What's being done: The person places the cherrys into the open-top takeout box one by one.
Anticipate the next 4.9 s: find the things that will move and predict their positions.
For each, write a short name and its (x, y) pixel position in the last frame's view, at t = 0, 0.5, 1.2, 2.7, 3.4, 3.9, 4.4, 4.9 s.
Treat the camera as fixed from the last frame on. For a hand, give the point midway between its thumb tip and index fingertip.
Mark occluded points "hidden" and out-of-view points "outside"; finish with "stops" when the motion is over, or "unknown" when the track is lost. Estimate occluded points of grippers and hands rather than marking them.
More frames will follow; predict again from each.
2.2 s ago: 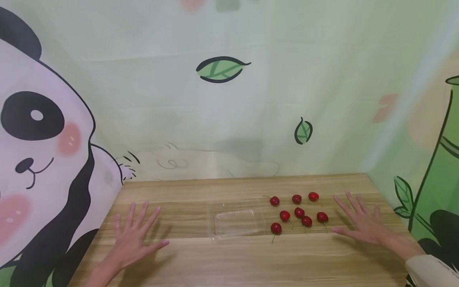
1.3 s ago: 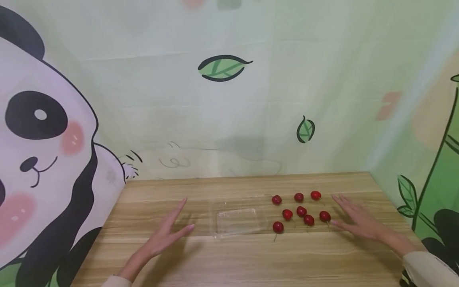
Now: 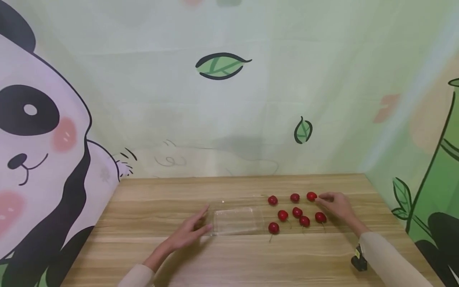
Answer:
red cherry: (311, 196) (311, 197) (310, 197) (253, 196) (229, 218) (223, 224) stops
right hand: (308, 195) (307, 196) (306, 195) (254, 196) (233, 214) (227, 219) (225, 221) (236, 210)

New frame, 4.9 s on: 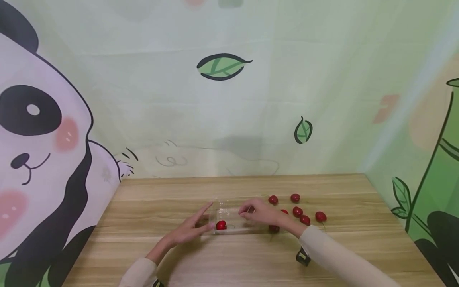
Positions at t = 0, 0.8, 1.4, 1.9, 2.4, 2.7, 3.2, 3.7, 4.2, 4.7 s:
red cherry: (295, 198) (295, 198) (295, 198) (295, 198) (295, 198) (295, 197) (296, 199) (295, 197) (288, 195) (268, 196)
right hand: (237, 210) (281, 194) (300, 193) (296, 194) (293, 194) (292, 196) (294, 198) (293, 194) (287, 193) (269, 195)

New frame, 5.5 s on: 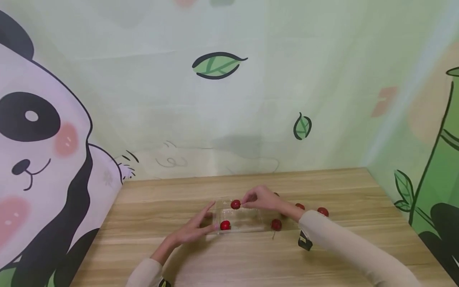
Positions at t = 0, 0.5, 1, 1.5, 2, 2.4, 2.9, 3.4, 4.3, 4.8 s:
red cherry: (235, 204) (226, 214) stops
right hand: (239, 201) (232, 208) (230, 212) (230, 207) (255, 196) (286, 197) (313, 208) stops

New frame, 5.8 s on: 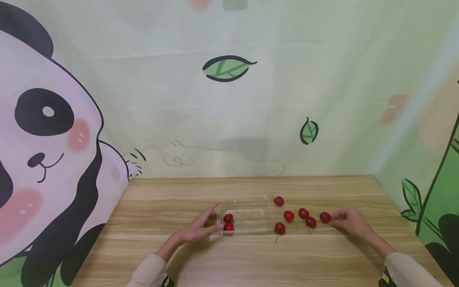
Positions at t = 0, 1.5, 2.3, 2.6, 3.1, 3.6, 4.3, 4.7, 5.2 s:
red cherry: (325, 217) (303, 209) (270, 205) (255, 208) (240, 219) (241, 227) stops
right hand: (319, 216) (300, 205) (270, 201) (256, 203) (242, 212) (241, 218) (254, 201) (277, 192) (296, 204)

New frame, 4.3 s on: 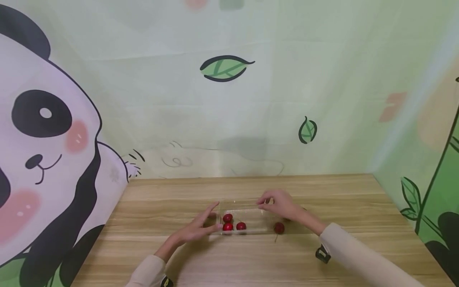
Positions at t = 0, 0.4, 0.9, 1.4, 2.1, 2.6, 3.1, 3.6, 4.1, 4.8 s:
red cherry: (310, 221) (310, 221) (310, 221) (310, 222) (308, 222) (307, 222) (310, 221) (304, 206) (278, 202) (239, 203)
right hand: (253, 201) (276, 191) (296, 203) (298, 211) (303, 216) (303, 218) (305, 217) (301, 204) (277, 199) (242, 199)

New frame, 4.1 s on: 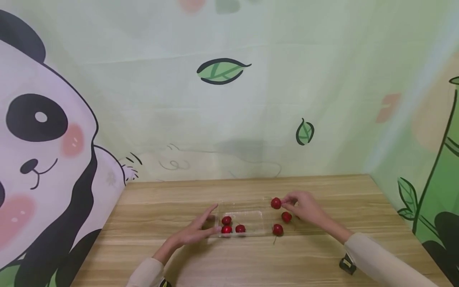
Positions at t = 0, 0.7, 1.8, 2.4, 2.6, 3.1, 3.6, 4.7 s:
red cherry: (276, 203) (237, 205) (227, 211) stops
right hand: (275, 201) (240, 201) (230, 207) (243, 196) (259, 188) (289, 195) (295, 203) (292, 207)

